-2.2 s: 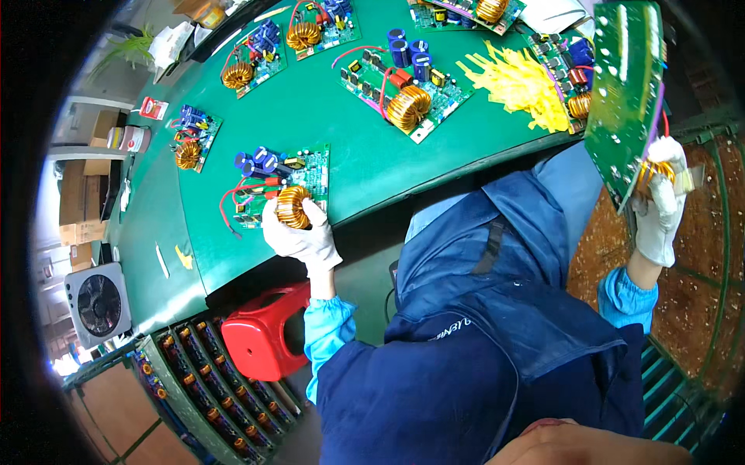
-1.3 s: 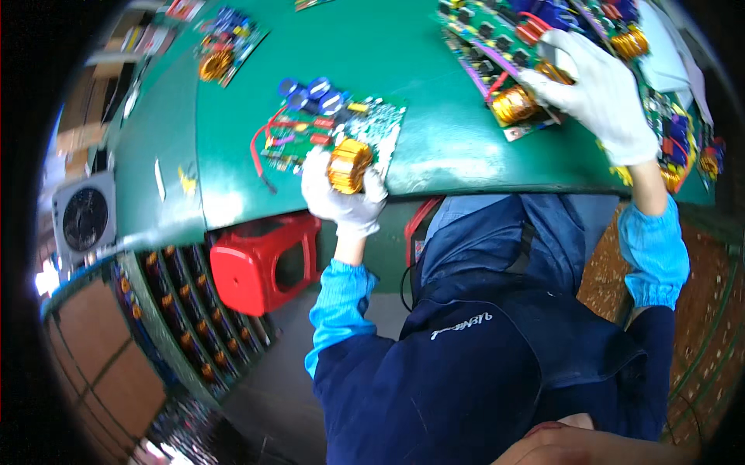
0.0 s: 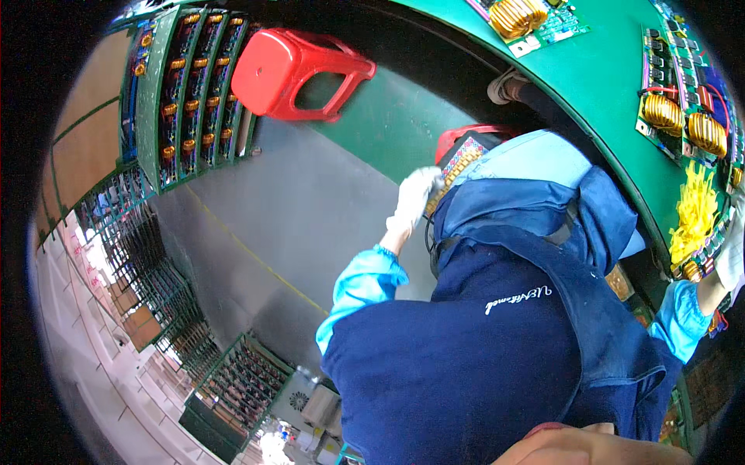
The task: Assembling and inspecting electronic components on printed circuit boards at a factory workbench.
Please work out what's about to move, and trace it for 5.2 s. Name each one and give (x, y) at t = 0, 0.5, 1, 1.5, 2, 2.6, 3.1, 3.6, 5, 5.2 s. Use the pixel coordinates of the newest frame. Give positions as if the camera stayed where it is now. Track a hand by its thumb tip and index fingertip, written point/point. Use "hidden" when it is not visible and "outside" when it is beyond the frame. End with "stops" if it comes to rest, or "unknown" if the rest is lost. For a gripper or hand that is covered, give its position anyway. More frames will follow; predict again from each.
green circuit board with copper coil and blue capacitors: (530, 17) (530, 17) (530, 17) (530, 17) (530, 17) (530, 17) (530, 17) outside (512, 20) (517, 16)
small metal blade: hidden hidden hidden hidden hidden hidden (604, 92) (621, 60) outside outside
red stool with patterned seat cushion: (463, 163) (453, 167) (449, 162) (451, 164) (439, 164) (445, 150) (452, 135) (452, 135) hidden hidden
left hand: (432, 177)/(439, 175) (431, 220)/(436, 202) (442, 208)/(440, 196) (445, 218)/(441, 204) (416, 208)/(423, 198) (416, 213)/(412, 207) (447, 68)/(442, 50) (523, 56)/(512, 25) (546, 1)/outside outside

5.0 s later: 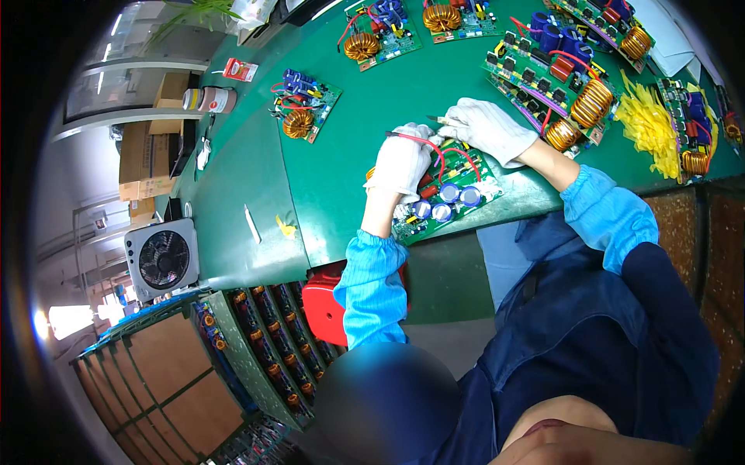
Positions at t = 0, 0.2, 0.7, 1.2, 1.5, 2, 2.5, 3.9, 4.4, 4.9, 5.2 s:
green circuit board with copper coil and blue capacitors: (442, 188) (441, 188) (435, 194) (438, 194) (438, 196) (436, 191) (435, 193) (437, 193) (431, 187) (436, 176) (442, 170)
small metal blade: (434, 119) (439, 120) (482, 154) (480, 160) hidden hidden hidden hidden hidden hidden hidden
left hand: (440, 143)/(426, 136) (434, 153)/(424, 141) (423, 168)/(414, 160) (417, 166)/(414, 156) (418, 167)/(414, 156) (420, 164)/(414, 156) (401, 157)/(408, 154) (395, 164)/(391, 162) (440, 186)/(410, 137) (468, 166)/(452, 160) (467, 159)/(455, 154)
right hand: (443, 138)/(451, 125) (446, 137)/(458, 127) (495, 159)/(492, 144) (493, 164)/(476, 150) (494, 166)/(477, 151) (491, 159)/(474, 149) (500, 157)/(463, 152) (663, 177)/(665, 146) (499, 183)/(487, 142) (487, 158)/(471, 124) (489, 144)/(473, 119)

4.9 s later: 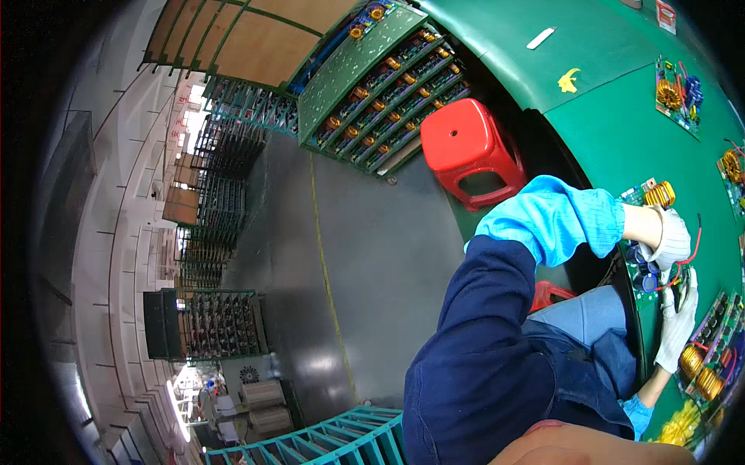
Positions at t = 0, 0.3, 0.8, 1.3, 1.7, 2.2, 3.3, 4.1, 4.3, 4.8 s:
small metal blade: hidden hidden hidden hidden hidden hidden hidden (664, 310) (661, 295) hidden
left hand: (662, 267)/(663, 250) (665, 265)/(665, 251) (672, 277)/(679, 257) (648, 285)/(660, 286) (652, 293)/(655, 278) (649, 286)/(653, 273) (646, 273)/(659, 260) (652, 273)/(658, 262) stops
right hand: (671, 287)/(693, 269) (680, 287)/(695, 270) (681, 307)/(693, 292) (659, 319)/(670, 300) (652, 310)/(666, 290) (654, 309)/(669, 288) (669, 316)/(681, 294) (660, 323)/(667, 318) (658, 307)/(667, 297) (654, 310)/(668, 283)

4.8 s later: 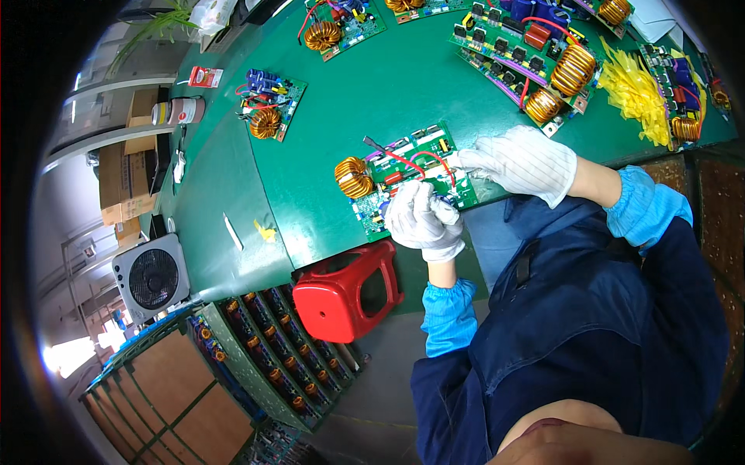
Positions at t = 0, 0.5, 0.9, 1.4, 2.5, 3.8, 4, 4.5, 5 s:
green circuit board with copper coil and blue capacitors: (410, 179) (410, 180) (407, 183) (425, 180) (399, 155) (420, 171) (412, 181) (416, 179) (419, 177)
yellow tape strip: (434, 169) (435, 169) (448, 127) hidden hidden hidden hidden hidden hidden
yellow tape strip: hidden hidden hidden hidden (460, 137) (472, 148) (490, 94) hidden hidden
left hand: (440, 198)/(427, 184) (439, 198)/(427, 184) (430, 198)/(421, 187) (360, 164)/(359, 160) (376, 194)/(381, 180) (388, 218)/(415, 196) (391, 226)/(410, 203) (398, 241)/(411, 211) (403, 232)/(418, 199)
right hand: (485, 172)/(453, 156) (484, 171)/(453, 162) (505, 140)/(474, 123) (663, 131)/(662, 110) (532, 167)/(535, 133) (480, 176)/(463, 164) (537, 92)/(510, 73) (454, 158)/(435, 144) (451, 159)/(434, 147)

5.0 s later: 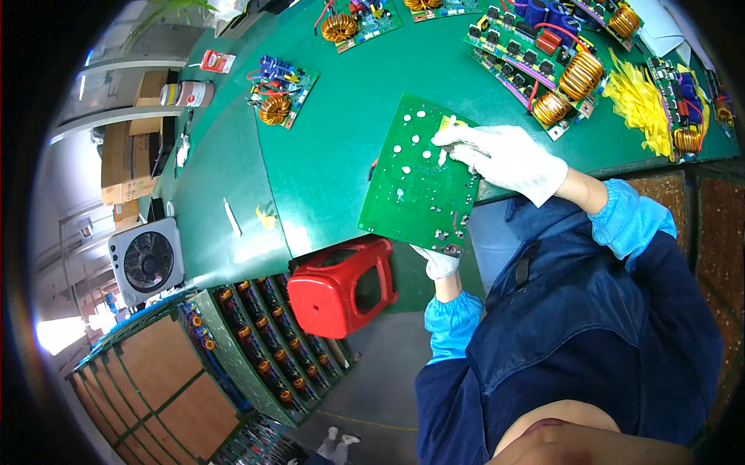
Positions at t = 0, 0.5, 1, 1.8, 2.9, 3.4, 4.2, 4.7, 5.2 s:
green circuit board with copper coil and blue capacitors: (421, 174) (418, 181) (414, 180) (244, 162) (234, 151) stops
green circuit board with copper coil and blue capacitors: (539, 46) (539, 46) (539, 46) (539, 46) (521, 51) (442, 163) (442, 160) (452, 163) (438, 161)
yellow tape strip: (452, 122) (607, 28) hidden hidden hidden hidden hidden hidden hidden
left hand: (402, 229)/(418, 197) (392, 234)/(412, 210) (386, 228)/(402, 205) (242, 166)/(237, 178) (571, 63)/(540, 54) (482, 178)/(466, 171) (498, 175)/(465, 164) (408, 205)/(423, 176) (437, 118)/(419, 99)
right hand: (454, 157)/(438, 144) (630, 75)/(623, 38) (612, 133)/(612, 104) (588, 151)/(594, 130) (607, 131)/(616, 110) (543, 190)/(531, 162) (547, 155)/(540, 128) (508, 153)/(493, 117) (494, 154)/(480, 128)

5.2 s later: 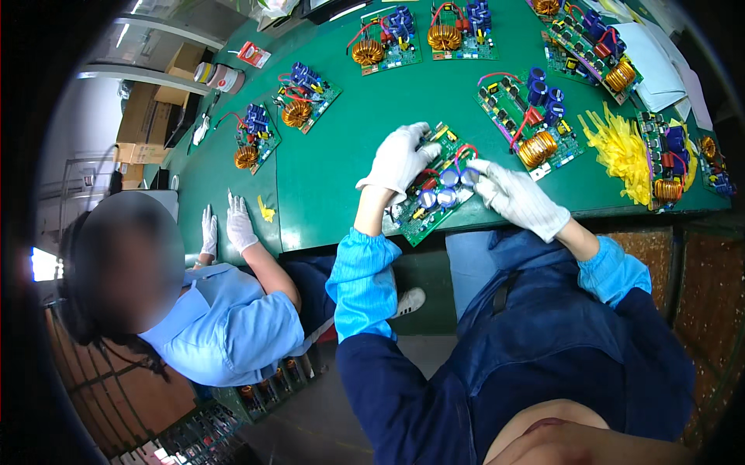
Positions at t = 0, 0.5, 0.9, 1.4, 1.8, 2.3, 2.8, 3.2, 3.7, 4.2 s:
green circuit board with copper coil and blue capacitors: (431, 186) (435, 205) (434, 208) (437, 206) stops
left hand: (437, 148)/(424, 129) (456, 166)/(455, 153) (465, 162)/(454, 158) (464, 158)/(459, 152) (460, 153)/(457, 148) (463, 152)/(456, 151) (465, 151)/(453, 153) stops
right hand: (479, 186)/(472, 163) (499, 181)/(501, 167) (484, 177)/(484, 160) (484, 175)/(476, 155) (487, 173)/(474, 156) (490, 172)/(465, 155) (494, 165)/(469, 157) (490, 164)/(474, 148) (489, 168)/(492, 151) (494, 165)/(465, 163)

